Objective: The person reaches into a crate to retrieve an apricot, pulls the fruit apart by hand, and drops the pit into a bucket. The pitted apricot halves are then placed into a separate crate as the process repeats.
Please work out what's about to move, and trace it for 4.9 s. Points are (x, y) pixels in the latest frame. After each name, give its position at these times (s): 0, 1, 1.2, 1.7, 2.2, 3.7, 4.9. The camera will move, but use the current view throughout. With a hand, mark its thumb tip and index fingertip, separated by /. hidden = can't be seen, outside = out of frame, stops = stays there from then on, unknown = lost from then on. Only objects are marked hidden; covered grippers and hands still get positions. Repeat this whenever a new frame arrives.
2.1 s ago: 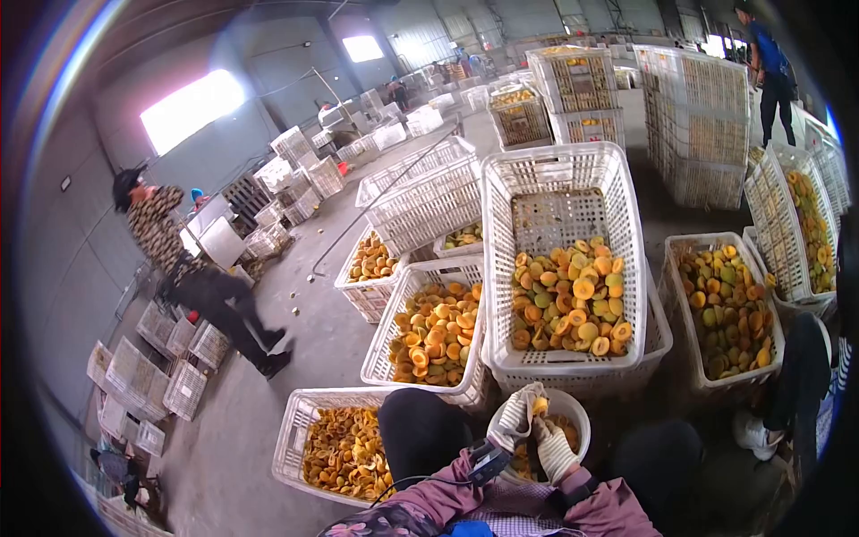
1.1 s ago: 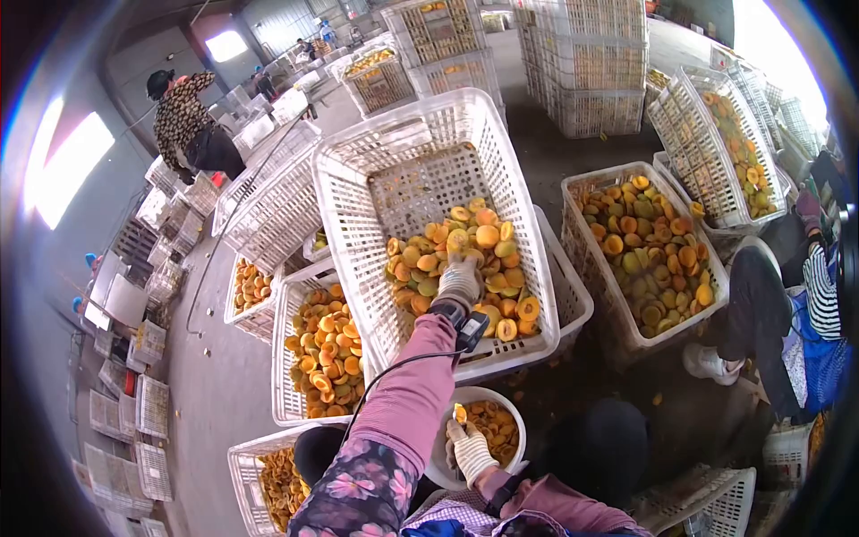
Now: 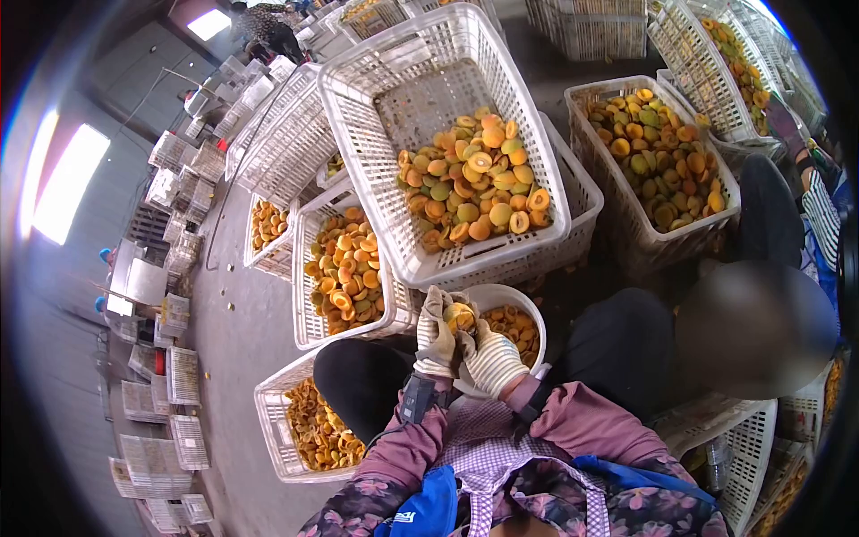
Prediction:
small metal pitting knife: (463, 333) (477, 330) (479, 318) (481, 303) (476, 321) (458, 355) (489, 326)
apricot half: hidden (486, 224) (483, 220) (481, 284) (476, 302) (454, 345) hidden
left hand: (431, 297)/(448, 297) (419, 247)/(408, 227) (488, 228)/(484, 219) (468, 282)/(480, 273) (473, 318)/(466, 287) (457, 320)/(467, 338) (451, 243)/(444, 235)
right hand: (465, 336)/(473, 328) (473, 326)/(463, 353) (478, 316)/(468, 338) (479, 306)/(477, 300) (475, 321)/(482, 316) (453, 352)/(450, 371) (479, 326)/(482, 322)

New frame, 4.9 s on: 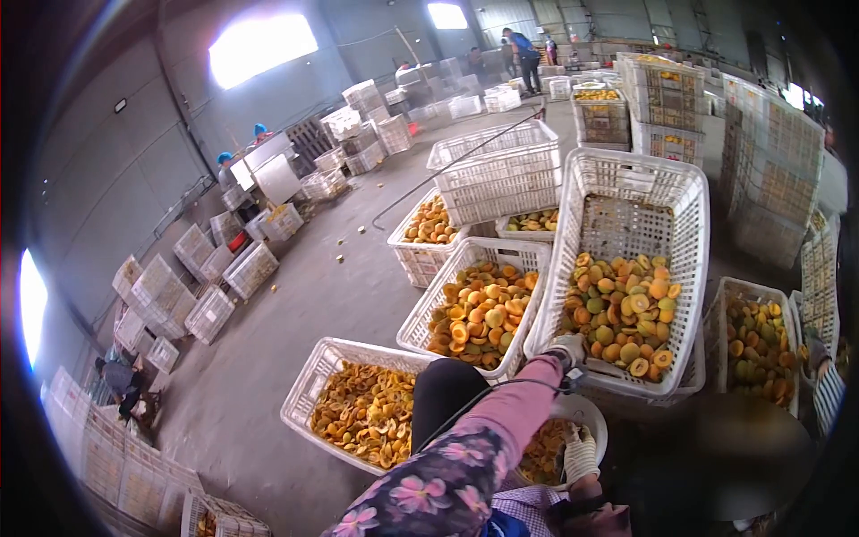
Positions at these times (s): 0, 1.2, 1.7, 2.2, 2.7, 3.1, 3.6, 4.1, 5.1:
small metal pitting knife: (574, 430) (573, 421) (568, 429) (561, 427) (546, 441) (567, 424) (574, 421) stops
apricot half: hidden (577, 407) (570, 417) (565, 414) (557, 425) hidden hidden hidden hidden
apricot half: hidden hidden hidden hidden hidden hidden (643, 353) (600, 356) (577, 407)
left hand: (584, 351)/(580, 341) (565, 410)/(573, 393) (570, 399)/(572, 399) (562, 395)/(573, 402) (564, 399)/(574, 412) (650, 332)/(655, 317) (643, 361)/(647, 349) (600, 342)/(606, 345) (577, 386)/(585, 395)
right hand: (569, 425)/(569, 424) (570, 422)/(575, 418) (560, 433)/(569, 428) (554, 427)/(548, 424) (540, 435)/(533, 441) (565, 420)/(554, 436) (562, 421)/(555, 432) (578, 415)/(567, 419) (578, 418)/(562, 421)

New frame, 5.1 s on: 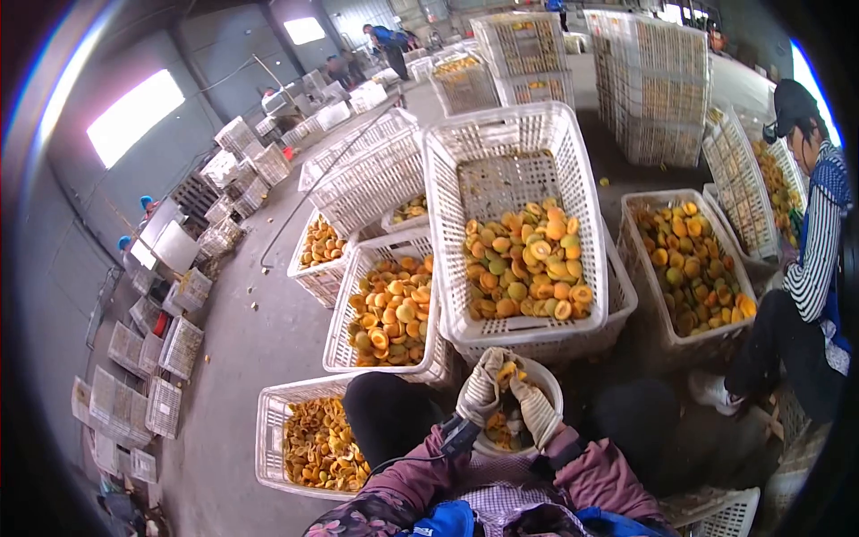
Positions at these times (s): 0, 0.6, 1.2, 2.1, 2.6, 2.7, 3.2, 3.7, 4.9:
small metal pitting knife: (513, 381) (494, 414) (508, 385) (516, 384) (515, 380) (514, 381) (504, 392) (501, 402) (515, 382)
apricot half: (507, 372) (495, 399) hidden hidden hidden hidden hidden hidden hidden
apricot half: hidden hidden hidden (510, 318) (509, 365) (507, 366) (503, 374) (507, 390) hidden
left hand: (497, 353)/(510, 358) (505, 399)/(508, 396) (525, 259)/(527, 249) (499, 302)/(507, 298) (493, 343)/(515, 348) (487, 343)/(511, 351) (498, 352)/(510, 363) (514, 361)/(520, 373) (507, 342)/(524, 353)
right hand: (513, 382)/(500, 390) (492, 404)/(486, 415) (508, 383)/(499, 404) (511, 382)/(504, 387) (515, 380)/(519, 372) (512, 386)/(518, 377) (500, 396)/(502, 381) (493, 400)/(484, 402) (514, 383)/(516, 378)

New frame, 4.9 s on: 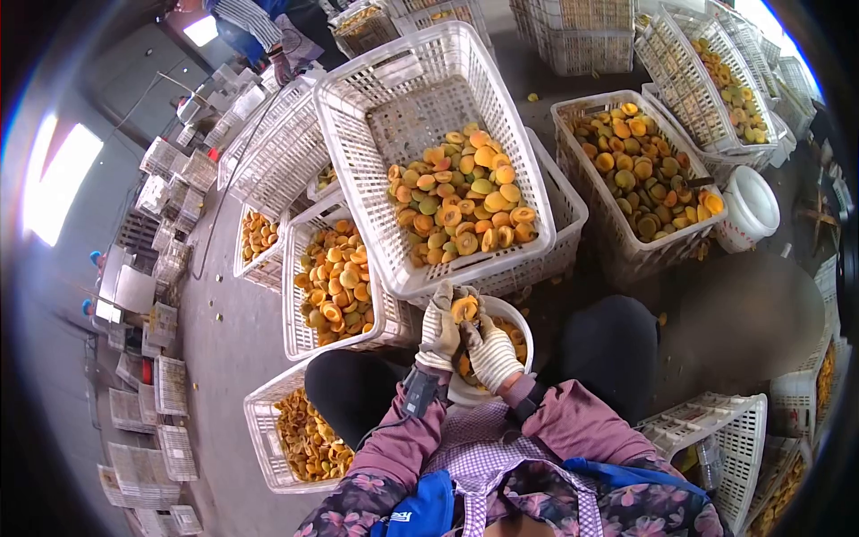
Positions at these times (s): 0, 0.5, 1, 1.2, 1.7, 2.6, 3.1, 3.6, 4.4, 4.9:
small metal pitting knife: (468, 326) (470, 331) (467, 343) hidden hidden hidden hidden (461, 338) (461, 344) (457, 351)
apricot half: (464, 309) (468, 316) (469, 326) (456, 329) (424, 334) hidden hidden hidden hidden hidden
apricot half: hidden hidden hidden hidden hidden hidden (466, 285) (454, 322) (457, 327) (452, 339)
left hand: (445, 286)/(467, 295) (454, 297)/(469, 306) (462, 313)/(468, 308) (458, 332)/(469, 321) (385, 301)/(407, 293) (489, 244)/(481, 230) (458, 285)/(457, 268) (433, 314)/(455, 310) (437, 321)/(454, 315) (445, 319)/(452, 326)
right hand: (466, 328)/(470, 322) (462, 336)/(459, 331) (461, 350)/(452, 346) (461, 355)/(451, 359) (445, 369)/(445, 380) (474, 336)/(470, 341) (463, 330)/(461, 318) (457, 343)/(469, 325) (459, 347)/(466, 322) (447, 359)/(450, 344)

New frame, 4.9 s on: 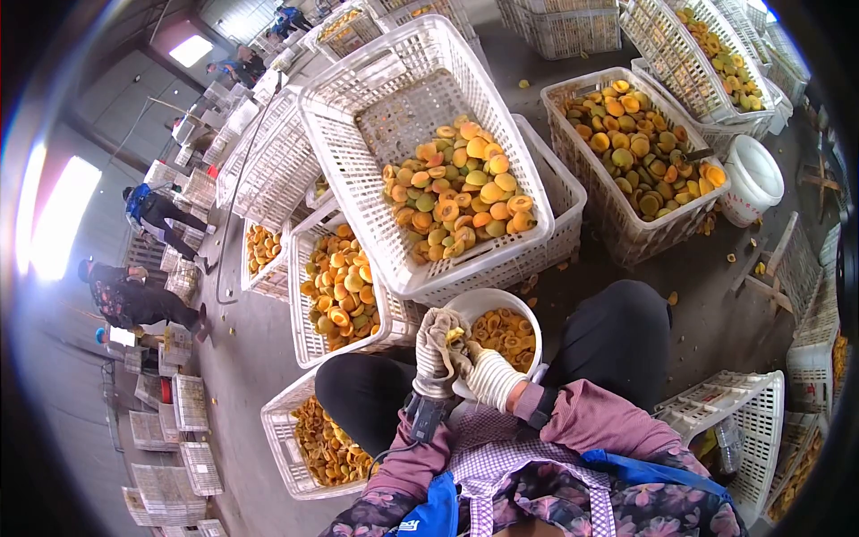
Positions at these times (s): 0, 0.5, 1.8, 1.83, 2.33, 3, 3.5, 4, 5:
small metal pitting knife: (462, 348) hidden (479, 320) (479, 323) (456, 342) (429, 340) (439, 349) (463, 332) (474, 316)
apricot half: hidden hidden (468, 304) (468, 308) (443, 327) (414, 326) (427, 339) hidden hidden
left hand: (444, 317)/(453, 323) (473, 323)/(477, 322) (456, 303)/(461, 288) (457, 309)/(460, 294) (420, 322)/(434, 314) (387, 315)/(403, 313) (406, 327)/(421, 332) (386, 264)/(394, 247) (462, 296)/(463, 274)
right hand: (452, 357)/(455, 341) (466, 350)/(458, 354) (474, 322)/(469, 314) (473, 324)/(469, 316) (445, 348)/(456, 322) (425, 342)/(436, 326) (433, 363)/(433, 345) (459, 329)/(456, 354) (468, 319)/(465, 320)

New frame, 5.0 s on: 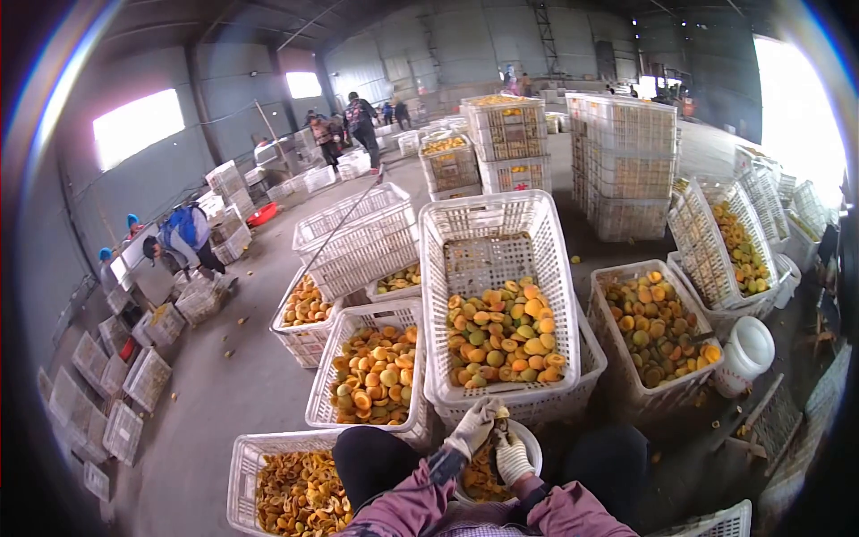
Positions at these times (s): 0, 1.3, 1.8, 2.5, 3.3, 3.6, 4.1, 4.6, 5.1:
small metal pitting knife: (501, 432) (489, 447) (487, 452) (478, 451) (491, 434) (496, 428) (491, 439) stops
apricot half: (501, 422) (488, 433) (485, 436) (426, 387) hidden hidden hidden hidden hidden
apricot half: hidden hidden hidden hidden hidden (491, 398) (487, 425) stops
left hand: (498, 414)/(502, 399) (476, 428)/(485, 421) (483, 421)/(488, 428) (406, 387)/(425, 376) (483, 374)/(481, 368) (485, 392)/(484, 384) (471, 418)/(482, 411) (480, 430)/(480, 414) (484, 423)/(486, 420)
right hand: (497, 432)/(491, 434) (484, 449)/(488, 440) (480, 453)/(478, 449) (475, 455)/(464, 462) (485, 441)/(481, 453) (494, 432)/(490, 430) (485, 440)/(497, 424) (487, 444)/(495, 431) (486, 442)/(478, 439)

